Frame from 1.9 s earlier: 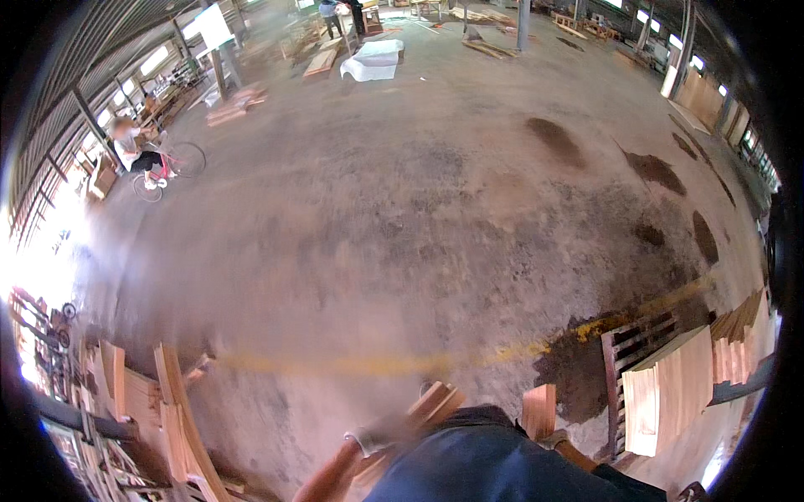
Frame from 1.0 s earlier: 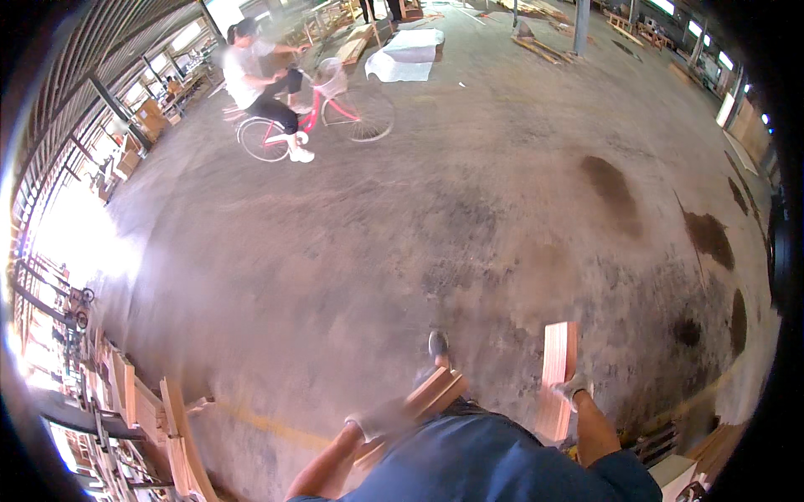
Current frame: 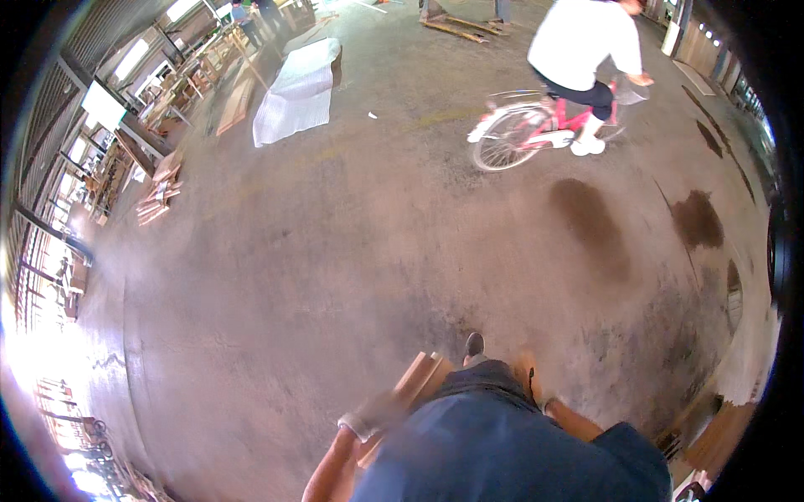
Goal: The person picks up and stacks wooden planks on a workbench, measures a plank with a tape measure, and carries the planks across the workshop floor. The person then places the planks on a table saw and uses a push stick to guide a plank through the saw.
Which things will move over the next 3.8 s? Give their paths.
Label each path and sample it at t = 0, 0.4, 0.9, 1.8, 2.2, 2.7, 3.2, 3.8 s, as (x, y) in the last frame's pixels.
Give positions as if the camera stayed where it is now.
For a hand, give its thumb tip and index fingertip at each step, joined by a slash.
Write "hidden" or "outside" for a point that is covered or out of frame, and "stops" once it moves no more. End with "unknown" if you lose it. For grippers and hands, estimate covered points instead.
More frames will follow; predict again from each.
bundle of narrow grooved wooden planks: (402, 407) (402, 297) (387, 183) (375, 63) (370, 56) (367, 34) (358, 26) (355, 10)
wide reddish wooden planks: (526, 380) (537, 251) (502, 209) (466, 72) (446, 51) (427, 33) (410, 29) (399, 15)
left hand: (409, 418)/(402, 402) (405, 298)/(402, 295) (390, 184)/(391, 185) (379, 57)/(376, 67) (373, 52)/(371, 59) (370, 31)/(367, 38) (359, 23)/(358, 29) (356, 7)/(355, 12)
right hand: (530, 404)/(543, 397) (535, 256)/(551, 251) (495, 217)/(511, 220) (464, 75)/(470, 76) (441, 70)/(447, 71) (426, 33)/(432, 32) (408, 29)/(417, 31) (397, 14)/(403, 15)

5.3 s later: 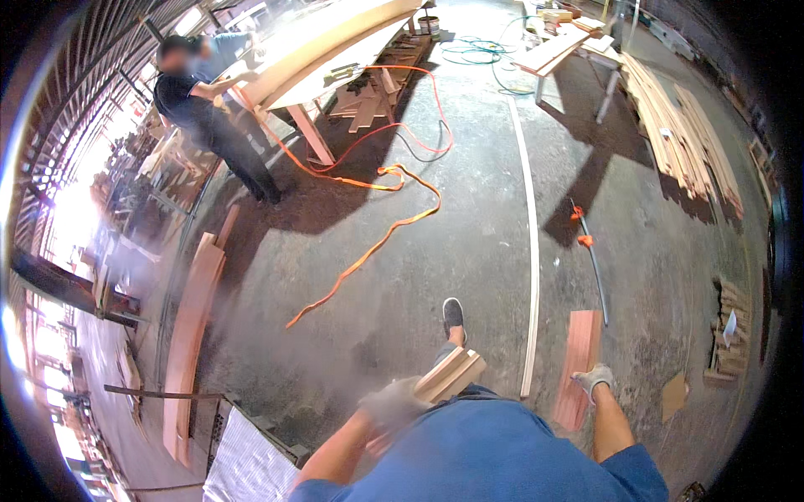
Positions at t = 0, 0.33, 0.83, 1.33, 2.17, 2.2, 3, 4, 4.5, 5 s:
bundle of narrow grooved wooden planks: (430, 393) (447, 285) (448, 159) (453, 80) (449, 44) (449, 41) (452, 16) outside stops
wide reddish wooden planks: (577, 370) (566, 323) (542, 226) (489, 83) (476, 23) (475, 23) (493, 20) (498, 14) (507, 26) (504, 9)
left hand: (436, 406)/(431, 387) (451, 296)/(444, 287) (458, 156)/(449, 167) (463, 80)/(455, 88) (449, 43)/(446, 46) (450, 40)/(447, 44) (452, 14)/(451, 18) outside/(462, 1) stops
right hand: (576, 379)/(590, 373) (564, 346)/(575, 347) (546, 241)/(552, 247) (488, 85)/(501, 90) (477, 25)/(485, 28) (477, 24)/(485, 27) (491, 19)/(501, 22) (496, 12)/(502, 15) (505, 23)/(510, 26) (503, 8)/(509, 10)

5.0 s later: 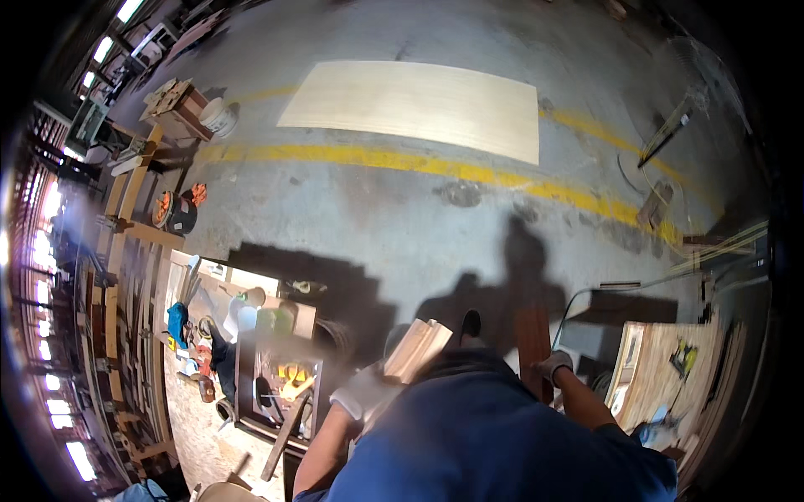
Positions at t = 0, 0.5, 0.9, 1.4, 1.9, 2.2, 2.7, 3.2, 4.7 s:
bundle of narrow grooved wooden planks: (406, 364) (368, 250) (315, 181) (275, 119) (241, 90) (230, 83) (230, 62) (249, 35) outside
wide reddish wooden planks: (534, 354) (515, 234) (459, 198) (384, 96) (333, 65) (329, 85) (301, 65) (299, 25) outside
left hand: (400, 389)/(393, 370) (373, 264)/(366, 257) (316, 185)/(315, 190) (277, 118)/(272, 129) (241, 86)/(242, 95) (228, 81)/(231, 87) (227, 62)/(229, 65) (246, 34)/(248, 40) outside
right hand: (533, 365)/(548, 365) (513, 251)/(533, 251) (474, 216)/(482, 220) (382, 97)/(396, 94) (329, 67)/(343, 62) (330, 87)/(338, 89) (297, 67)/(308, 66) (293, 26)/(305, 27) outside

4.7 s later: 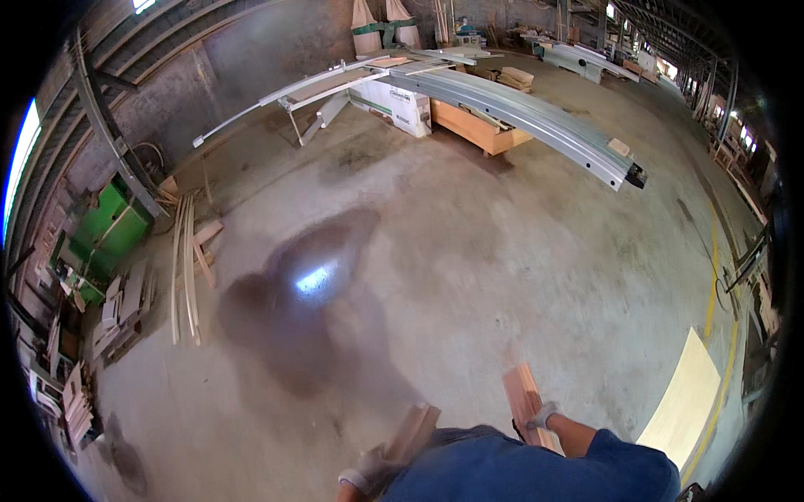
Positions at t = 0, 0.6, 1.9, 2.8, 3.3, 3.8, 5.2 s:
bundle of narrow grooved wooden planks: (404, 446) (374, 312) (351, 149) (341, 113) (325, 96) (317, 83) (310, 88)
wide reddish wooden planks: (533, 412) (485, 330) (423, 178) (362, 90) (344, 82) (328, 89) (322, 89)
red tape measure: hidden hidden hidden hidden (351, 76) (337, 85) (335, 81)
left hand: (402, 457)/(401, 452) (374, 332)/(366, 329) (353, 155)/(350, 159) (343, 115)/(341, 121) (329, 97)/(324, 102) (320, 85)/(315, 85) (350, 87)/(349, 86)
right hand: (522, 429)/(540, 413) (484, 352)/(497, 348) (430, 192)/(442, 196) (367, 96)/(375, 96) (344, 82)/(349, 89) (327, 91)/(331, 96) (421, 90)/(429, 90)

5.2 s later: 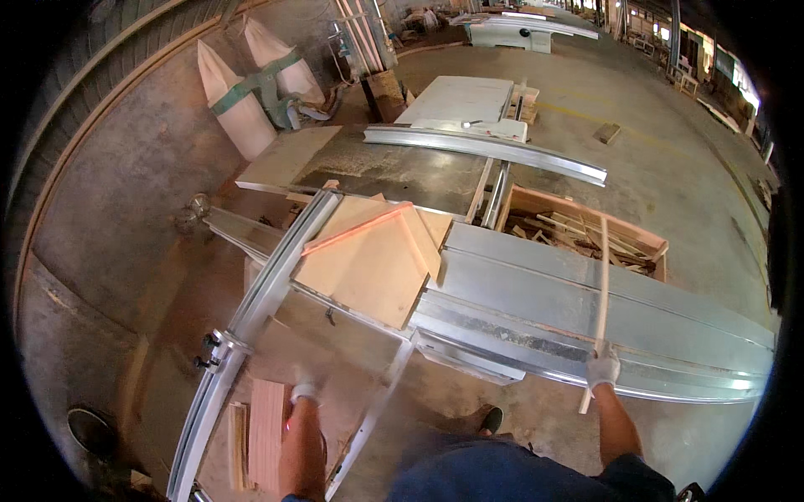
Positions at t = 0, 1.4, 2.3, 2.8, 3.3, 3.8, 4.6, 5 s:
thin wooden push stick: (602, 314) (617, 317) (670, 347) (685, 303) (616, 269) (411, 233) (410, 137) (404, 176)
plywood jig with angled strips: (373, 259) (447, 282) (514, 305) (734, 354) stops
small triangular wood offcut: (330, 184) (330, 184) (330, 184) (330, 184) (330, 184) (330, 184) (371, 181) (455, 148)
left hand: (330, 360)/(320, 349) (534, 305)/(501, 290) (448, 287)/(438, 282) (593, 367)/(599, 353) (477, 315)/(471, 306) (447, 306)/(438, 288) (449, 309)/(439, 293) (449, 310)/(441, 295)
right hand: (593, 352)/(607, 340) (608, 375)/(621, 359) (647, 396)/(648, 406) (665, 372)/(668, 379) (639, 339)/(641, 344) (452, 273)/(454, 277) (443, 137)/(450, 137) (453, 201)/(453, 201)

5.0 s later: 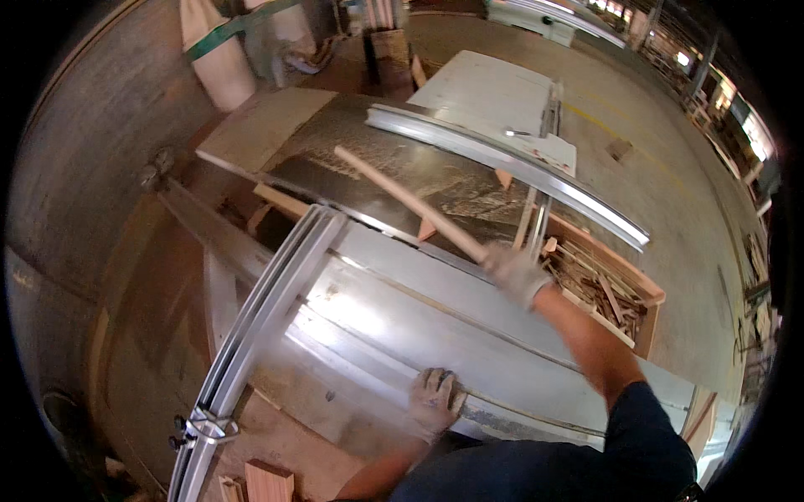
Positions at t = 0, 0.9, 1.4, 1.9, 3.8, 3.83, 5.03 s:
thin wooden push stick: (433, 220) (603, 340) (588, 392) (591, 373) stops
aluminium rip fence with white base: (515, 166) (515, 166) (515, 166) (524, 183) (509, 210) (507, 209) (504, 225)
left hand: (462, 396)/(453, 376) (460, 400)/(454, 379) (473, 364)/(465, 346) (512, 274)/(499, 249) (515, 199)/(506, 178) (514, 199)/(504, 177) (521, 200)/(506, 180)
right hand: (493, 264)/(489, 259) (584, 385)/(586, 376) (616, 422)/(629, 410) (588, 218)/(603, 199) (591, 243)/(609, 229) (591, 243)/(609, 229) (600, 256)/(614, 243)

